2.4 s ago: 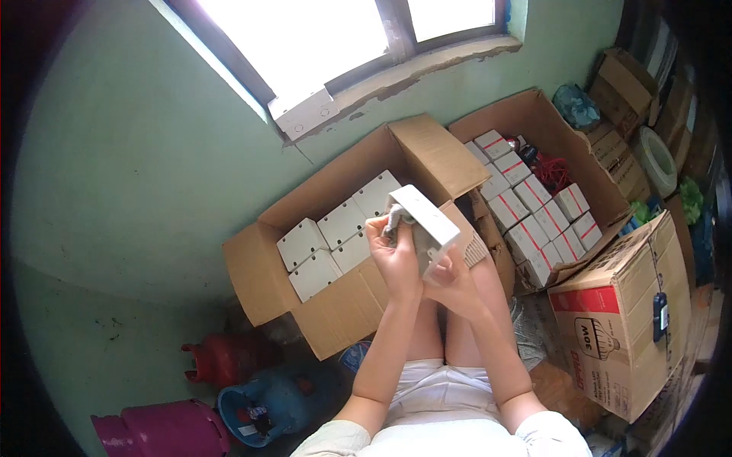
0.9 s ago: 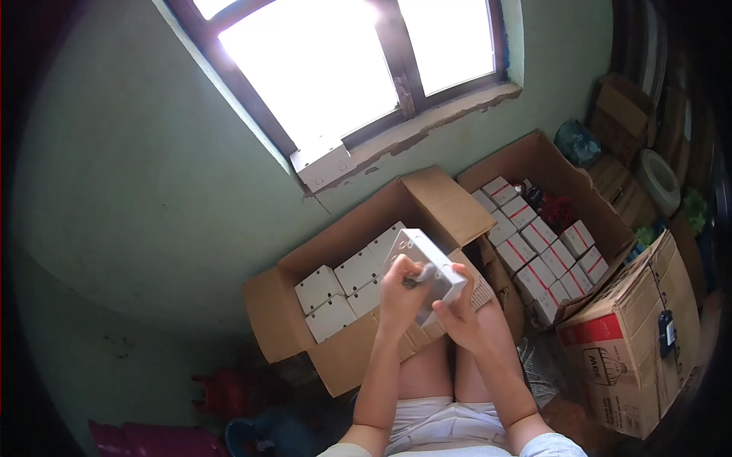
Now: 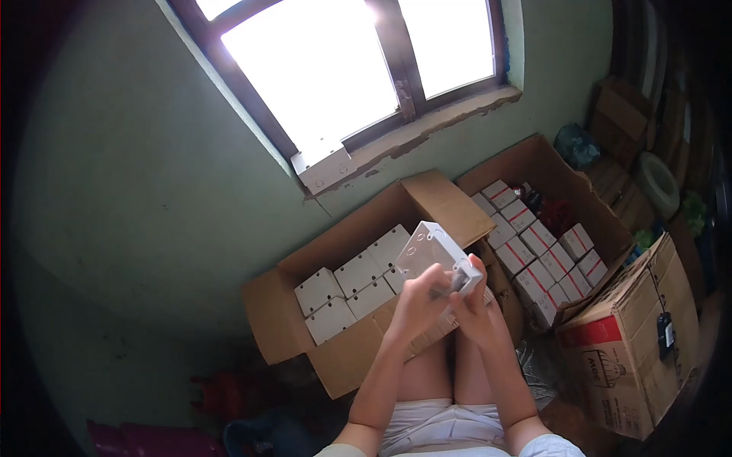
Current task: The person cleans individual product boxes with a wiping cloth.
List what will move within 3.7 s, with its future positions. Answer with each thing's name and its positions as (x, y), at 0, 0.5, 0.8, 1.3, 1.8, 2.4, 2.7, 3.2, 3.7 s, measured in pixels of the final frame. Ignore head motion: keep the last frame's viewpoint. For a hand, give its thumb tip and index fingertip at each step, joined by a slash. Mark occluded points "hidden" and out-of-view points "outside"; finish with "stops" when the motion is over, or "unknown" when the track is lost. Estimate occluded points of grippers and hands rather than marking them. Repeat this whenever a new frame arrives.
white plastic junction box: (437, 260) (439, 279) (431, 283) (388, 224) (303, 144) (304, 155) (306, 152) stops
gray wiping cloth: (448, 284) (421, 283) (428, 313) (337, 317) hidden hidden hidden hidden hidden
left hand: (446, 290)/(438, 283) (413, 288)/(417, 276) (424, 310)/(431, 298) (330, 313)/(338, 310) (326, 315)/(332, 320) stops
right hand: (447, 299)/(470, 259) (446, 311)/(461, 271) (447, 309)/(460, 266) (408, 238)/(413, 196) (310, 158)/(295, 141) (287, 183)/(281, 154) (312, 175)/(329, 127) (303, 178)/(333, 134) (302, 176)/(330, 134)

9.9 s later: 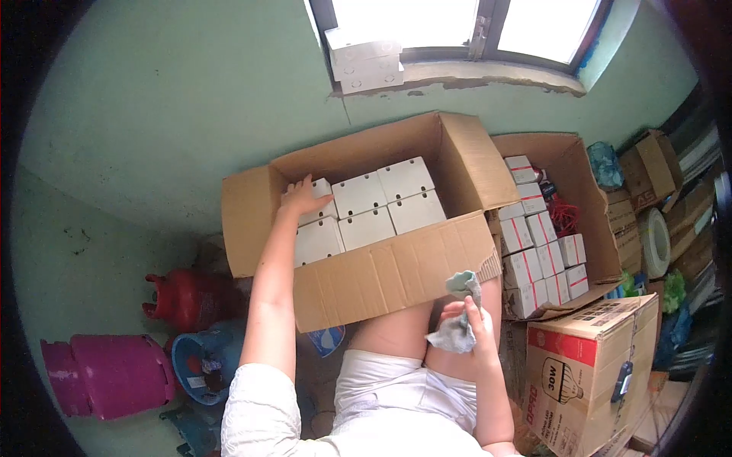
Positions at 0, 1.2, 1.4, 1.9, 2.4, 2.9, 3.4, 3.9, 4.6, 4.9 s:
white plastic junction box: (313, 200) (484, 197) (464, 180) (454, 178) (451, 181) (448, 174) (452, 177) (460, 183) (439, 157) (426, 165)
gray wiping cloth: (457, 318) (515, 215) (457, 196) (461, 158) (456, 170) (433, 189) (446, 177) (480, 171) (457, 145) (440, 140)
left hand: (332, 200)/(309, 173) (480, 212)/(468, 198) (462, 207)/(449, 190) (454, 202)/(441, 190) (453, 202)/(438, 192) (452, 204)/(438, 193) (452, 203)/(438, 192) (454, 209)/(444, 192) (399, 136)/(407, 163) (392, 144)/(400, 167)
right hand: (469, 300)/(454, 303) (509, 227)/(527, 210) (474, 206)/(474, 184) (468, 188)/(469, 164) (463, 194)/(463, 170) (449, 209)/(443, 187) (460, 197)/(456, 179) (477, 168)/(478, 157) (453, 155)/(456, 143) (444, 161)/(446, 147)

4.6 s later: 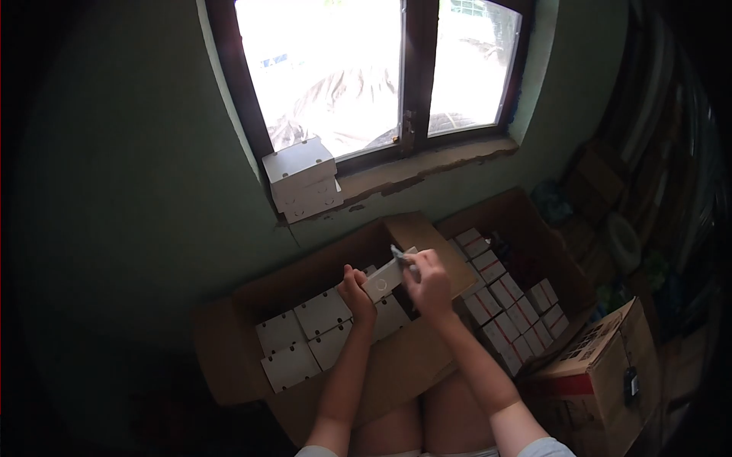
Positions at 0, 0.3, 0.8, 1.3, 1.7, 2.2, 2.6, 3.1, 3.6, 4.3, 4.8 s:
white plastic junction box: (389, 276) (380, 285) (382, 279) (389, 280) (399, 278) (406, 256) (392, 285) (394, 282) stops
gray wiping cloth: (404, 260) (387, 258) (410, 262) (398, 264) (429, 264) (402, 271) (387, 276) (395, 262) (385, 284) (374, 287) (420, 277)
left hand: (348, 263)/(361, 286) (343, 268)/(355, 289) (340, 272)/(354, 294) (348, 272)/(360, 295) (363, 269)/(365, 293) (396, 283)/(400, 265) (366, 269)/(376, 292) (362, 270)/(372, 295) (361, 271)/(372, 295) (357, 271)/(370, 293) (353, 279)/(379, 265)
right hand: (402, 271)/(403, 259) (395, 277)/(394, 263) (405, 270)/(405, 256) (402, 282)/(401, 267) (432, 254)/(433, 249) (404, 268)/(402, 256) (389, 278)/(389, 266) (410, 272)/(408, 262) (402, 290)/(392, 273) (388, 293)/(382, 282) (414, 247)/(408, 248)

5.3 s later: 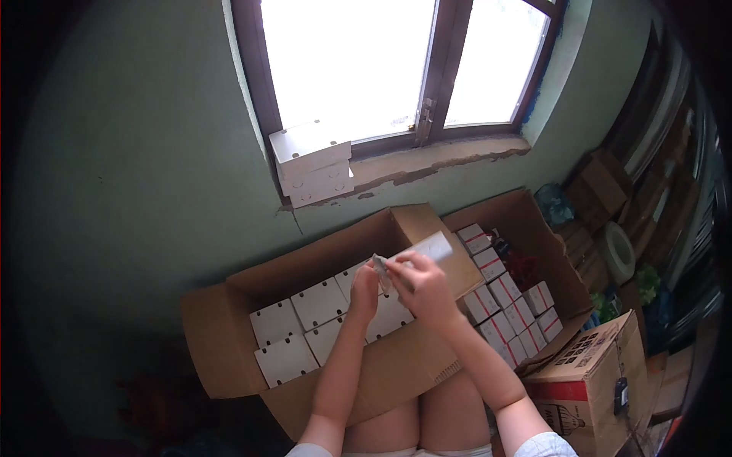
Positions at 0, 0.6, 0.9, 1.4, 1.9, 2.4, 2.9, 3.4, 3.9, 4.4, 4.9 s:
white plastic junction box: (417, 258) (388, 269) (388, 271) (390, 272) (403, 274) (402, 265) (400, 275) (388, 274) (401, 278) stops
gray wiping cloth: (388, 272) (412, 258) (417, 253) (400, 256) (375, 281) (431, 268) (401, 254) (414, 254) (385, 274) (371, 281) (385, 275)
left hand: (379, 268)/(389, 264) (346, 263)/(356, 284) (347, 263)/(356, 286) (351, 261)/(359, 284) (354, 261)/(362, 283) (366, 266)/(375, 267) (378, 264)/(382, 268) (350, 257)/(357, 284) (364, 256)/(367, 283) (362, 257)/(369, 270) (369, 253)/(389, 253)
right hand: (395, 274)/(391, 261) (410, 271)/(413, 261) (414, 270)/(415, 261) (404, 275)/(404, 265) (388, 290)/(390, 278) (438, 238)/(433, 236) (410, 266)/(412, 254) (412, 272)/(415, 261) (396, 289)/(397, 278) (389, 292)/(386, 278) (403, 283)/(396, 268)

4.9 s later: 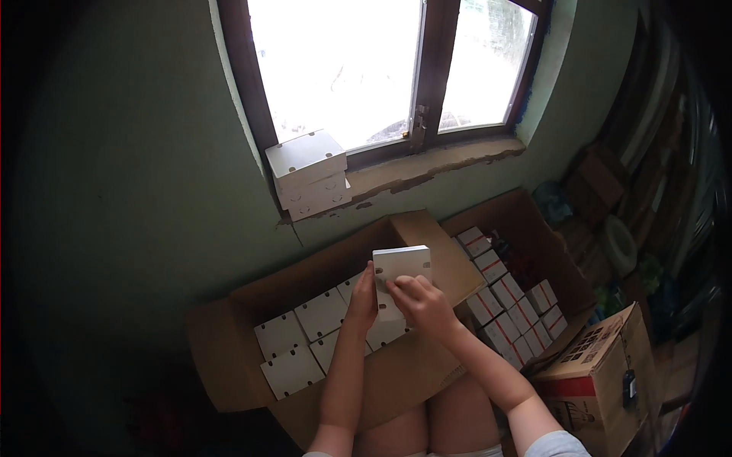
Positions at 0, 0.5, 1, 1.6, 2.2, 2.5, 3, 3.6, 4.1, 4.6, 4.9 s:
white plastic junction box: (403, 281) (405, 295) (410, 292) (381, 275) (393, 279) (392, 279) (399, 284) (408, 290) (394, 282) (406, 292) (400, 289)
gray wiping cloth: (385, 283) (401, 266) (387, 277) (402, 289) (394, 306) (397, 301) (398, 316) (401, 297) (406, 301) (428, 272) (418, 288)
left hand: (369, 262)/(389, 262) (378, 267)/(395, 272) (378, 268)/(395, 272) (345, 266)/(362, 259) (353, 264)/(372, 262) (354, 263)/(373, 262) (367, 262)/(388, 262) (374, 264)/(394, 266) (362, 262)/(386, 259) (372, 265)/(396, 265) (368, 263)/(392, 265)
right hand: (404, 291)/(397, 276) (406, 282)/(400, 266) (407, 297)/(394, 279) (410, 309)/(405, 294) (409, 317)/(406, 303) (411, 319)/(405, 304) (414, 326)/(405, 312) (416, 314)/(407, 301) (423, 310)/(414, 300) (435, 288)/(428, 274) (427, 300)/(418, 287)

